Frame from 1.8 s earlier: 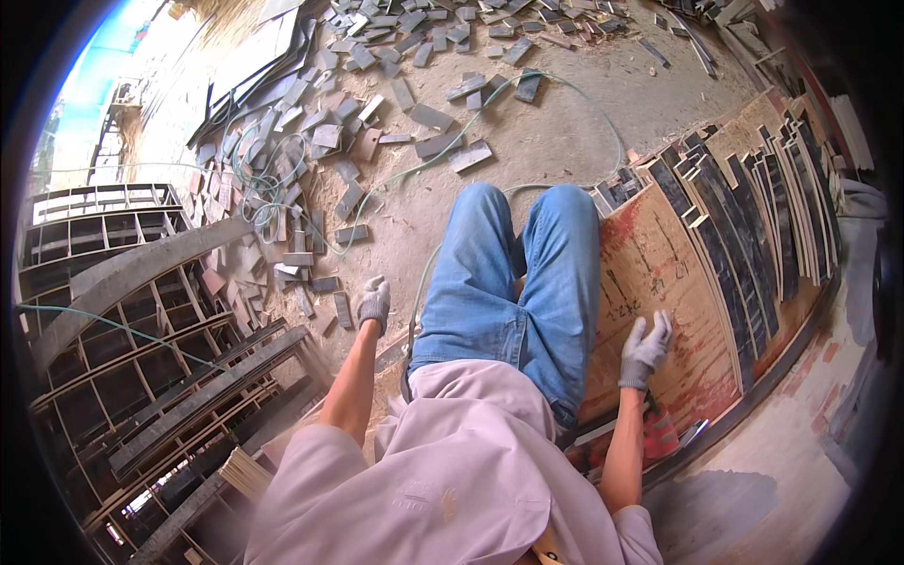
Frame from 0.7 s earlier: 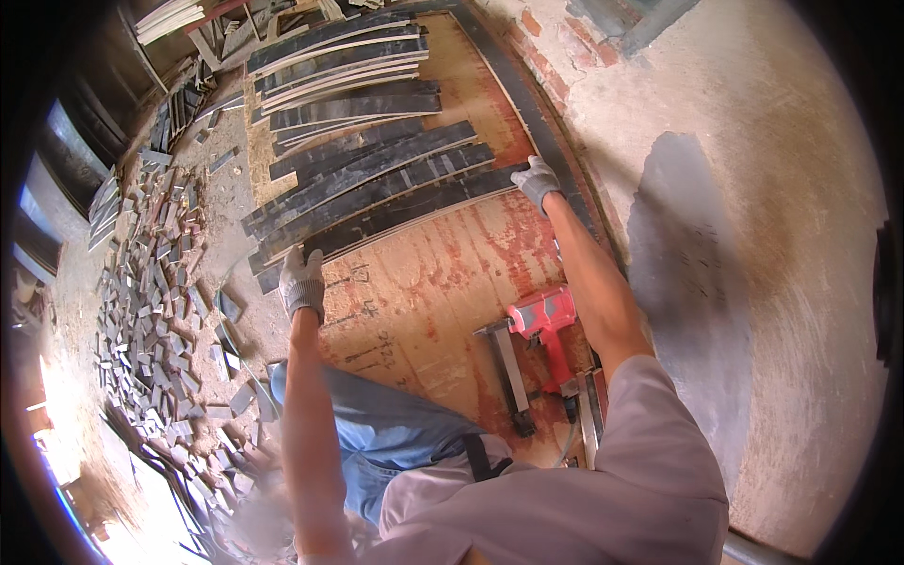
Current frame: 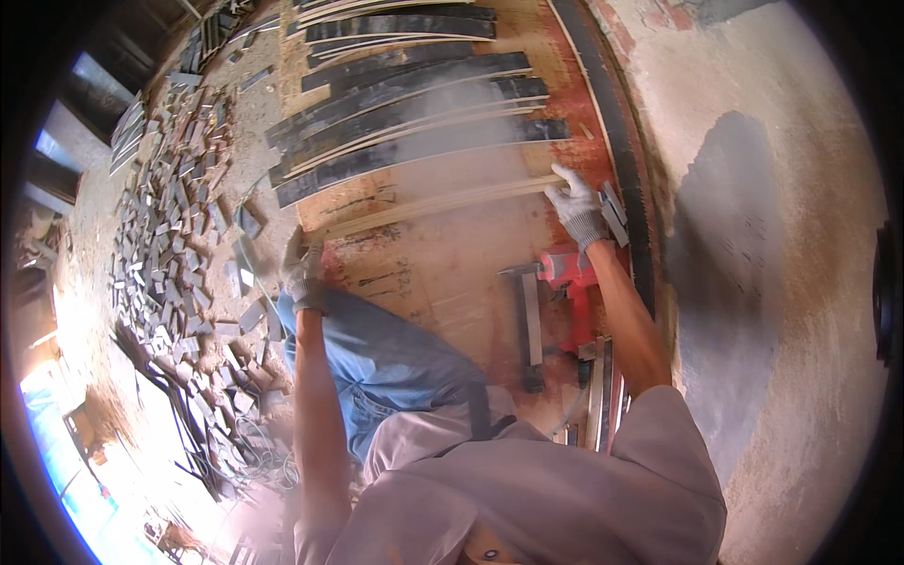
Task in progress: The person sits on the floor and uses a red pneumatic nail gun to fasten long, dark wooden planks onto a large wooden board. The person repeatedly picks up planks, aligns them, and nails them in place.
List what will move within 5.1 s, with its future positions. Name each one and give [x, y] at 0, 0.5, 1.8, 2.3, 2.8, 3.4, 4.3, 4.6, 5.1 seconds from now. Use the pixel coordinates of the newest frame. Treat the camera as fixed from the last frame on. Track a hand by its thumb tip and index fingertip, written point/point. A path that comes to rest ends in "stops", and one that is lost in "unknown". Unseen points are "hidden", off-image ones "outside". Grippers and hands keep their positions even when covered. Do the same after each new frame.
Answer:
left hand: [314, 243]/[296, 229] [310, 245]/[293, 238] [305, 250]/[295, 238] [302, 255]/[294, 249] [294, 259]/[293, 253] [303, 258]/[297, 254] [301, 243]/[297, 245] [302, 241]/[294, 237] [294, 236]/[285, 229]
right hand: [548, 188]/[555, 168] [557, 176]/[553, 173] [586, 182]/[580, 172] [565, 172]/[560, 162] [554, 167]/[551, 162] [556, 186]/[554, 179] stops

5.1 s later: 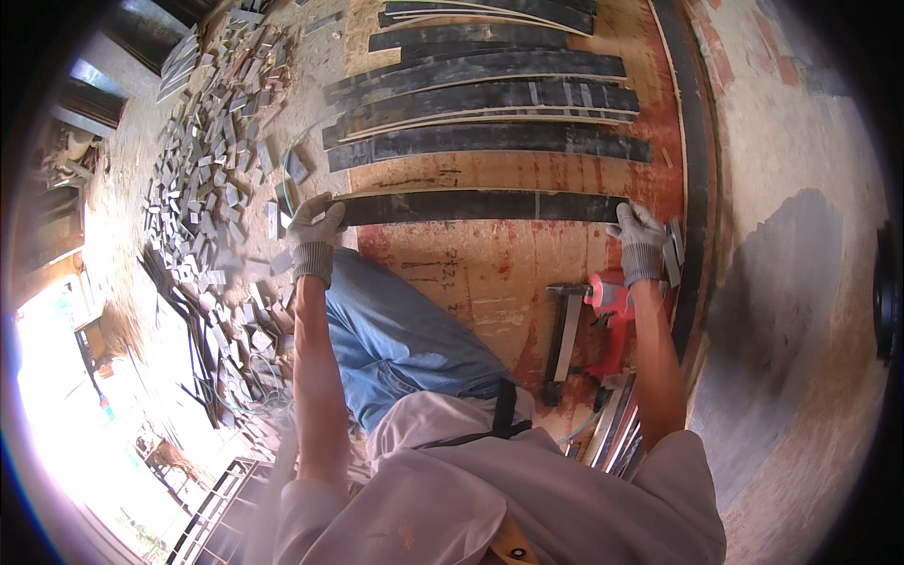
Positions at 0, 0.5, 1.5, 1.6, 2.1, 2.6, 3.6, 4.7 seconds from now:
left hand: [339, 205]/[330, 196] [340, 200]/[329, 195] [328, 219]/[323, 212] [328, 220]/[323, 212] [327, 217]/[322, 211] [325, 215]/[321, 212] [521, 235]/[520, 197] [530, 199]/[526, 196]
right hand: [622, 203]/[620, 202] [620, 204]/[618, 203] [606, 219]/[608, 214] [606, 220]/[610, 214] [607, 223]/[612, 213] [607, 218]/[607, 216] [606, 219]/[606, 218] [594, 346]/[606, 334]

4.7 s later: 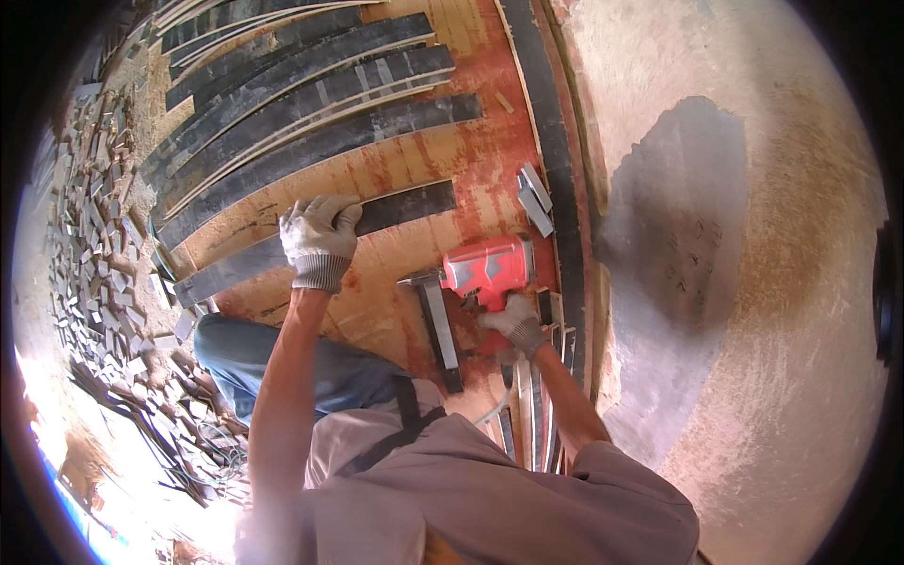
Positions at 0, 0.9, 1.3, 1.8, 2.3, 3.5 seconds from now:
red pneumatic nail gun: [489, 270] [531, 225] [532, 221] [492, 224] [496, 223] [519, 260]
bundle of long dark wooden planks: [319, 233] [319, 232] [318, 233] [314, 237] [339, 224] [396, 235]
left hand: [354, 206]/[350, 203] [356, 205]/[353, 204] [357, 206]/[354, 204] [358, 205]/[356, 203] [197, 278]/[177, 286] [257, 276]/[263, 276]
right hand: [482, 321]/[492, 302] [510, 282]/[524, 295] [510, 273]/[517, 287] [472, 280]/[482, 298] [475, 282]/[488, 300] [492, 314]/[502, 329]

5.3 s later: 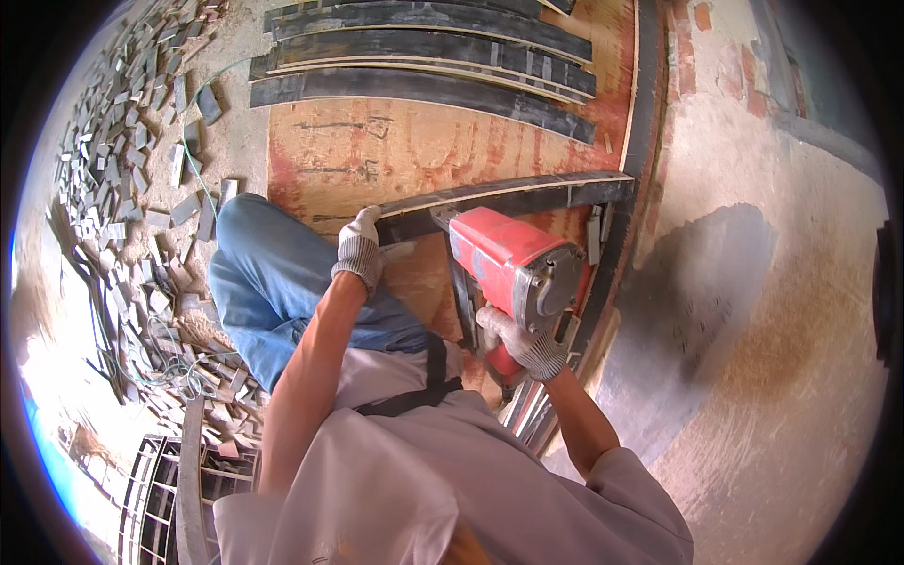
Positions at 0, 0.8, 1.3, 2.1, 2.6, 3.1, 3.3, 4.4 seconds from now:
red pneumatic nail gun: [506, 266] [472, 270] [567, 256] [581, 261] [474, 280] [443, 263] stops
bundle of long dark wooden planks: [508, 196] [517, 198] [494, 200] [489, 201] [200, 22] [234, 8] stops
bundle of long dark wooden planks: [427, 89] [427, 89] [427, 89] [427, 89] [427, 89] [427, 89] [418, 88] [430, 164]
left hand: [374, 207]/[386, 212] [377, 206]/[386, 213] [356, 203]/[371, 215] [371, 220]/[358, 203] [158, 185]/[183, 172] [304, 85]/[263, 68] [289, 95]/[263, 81] [270, 148]/[257, 143]
right hand: [481, 313]/[484, 326] [461, 320]/[458, 300] [540, 299]/[542, 309] [550, 303]/[556, 324] [469, 317]/[512, 282] [580, 162]/[610, 153] [560, 129]/[595, 121] [556, 195]/[569, 181]

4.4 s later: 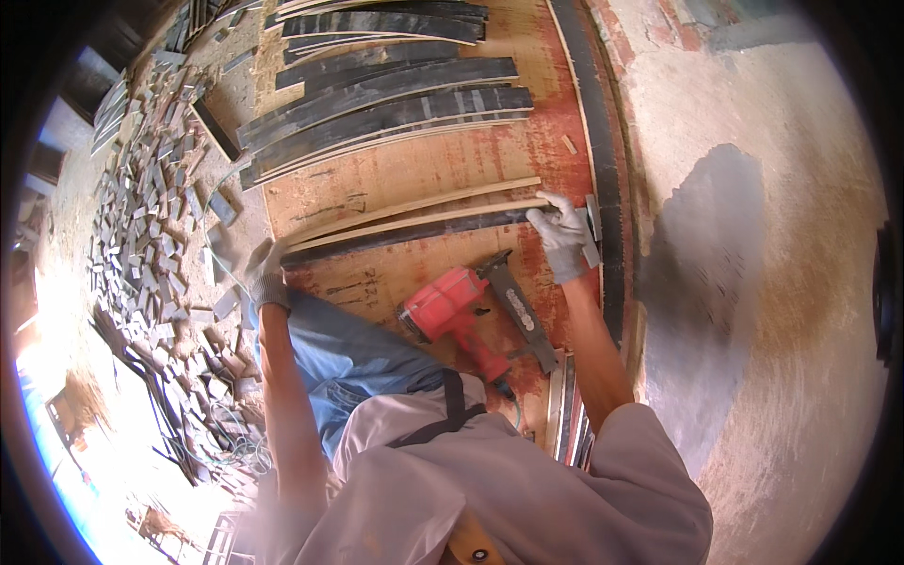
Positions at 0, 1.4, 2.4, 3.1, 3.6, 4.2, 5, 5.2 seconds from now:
bundle of long dark wooden planks: [412, 222] [421, 238] [429, 250] [411, 255] stops
left hand: [278, 242]/[268, 240] [286, 257]/[282, 252] [333, 256]/[304, 234] [431, 258]/[427, 224] [430, 260]/[428, 225] [470, 237]/[464, 218] [472, 226]/[475, 219] [474, 225]/[475, 217]
right hand: [532, 213]/[540, 195] [550, 216]/[553, 205] [543, 220]/[543, 219] [540, 219]/[543, 216] [539, 218]/[542, 216] [539, 217]/[542, 215] [484, 342]/[518, 297] [447, 336]/[495, 294]

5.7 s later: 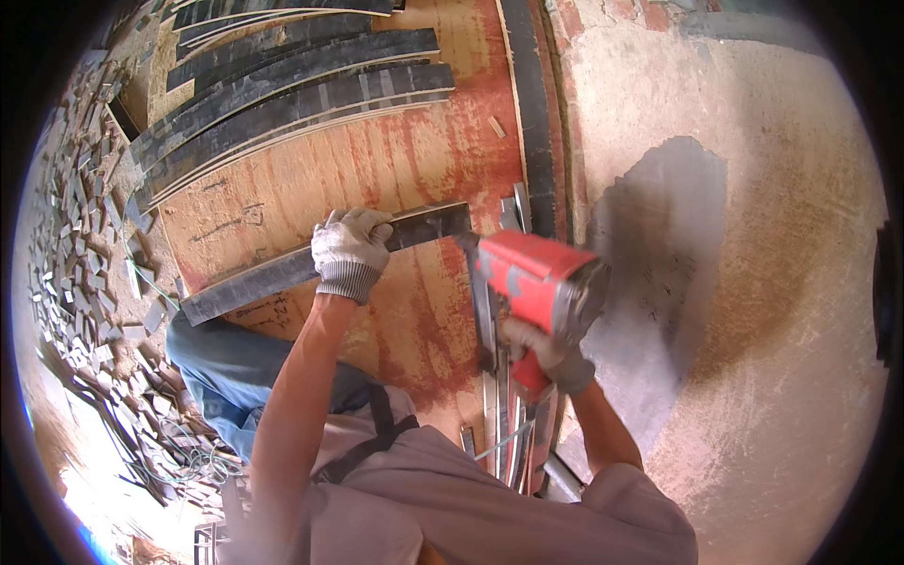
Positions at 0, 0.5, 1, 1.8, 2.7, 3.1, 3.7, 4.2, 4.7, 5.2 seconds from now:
red pneumatic nail gun: [534, 285] [536, 246] [507, 248] [491, 253] [511, 281] [492, 280] [483, 289] [451, 291] [418, 305] [395, 316]
bundle of long dark wooden planks: [328, 257] [327, 257] [324, 258] [317, 260] [370, 242] [369, 244] [374, 244] [377, 240] [393, 234] [388, 232]
left hand: [384, 227]/[384, 220] [385, 226]/[385, 219] [387, 226]/[384, 219] [360, 230]/[349, 223] [222, 272]/[233, 272] [227, 279]/[237, 276] [239, 279]/[248, 273] [251, 284]/[261, 276] [274, 286]/[291, 283] [306, 301]/[297, 280]
right hand: [510, 329]/[513, 322] [523, 284]/[526, 305] [496, 299]/[502, 317] [481, 302]/[485, 317] [488, 318]/[490, 334] [476, 319]/[480, 334] [463, 326]/[468, 343] [438, 325]/[441, 342] [411, 341]/[425, 358] [401, 354]/[404, 356]

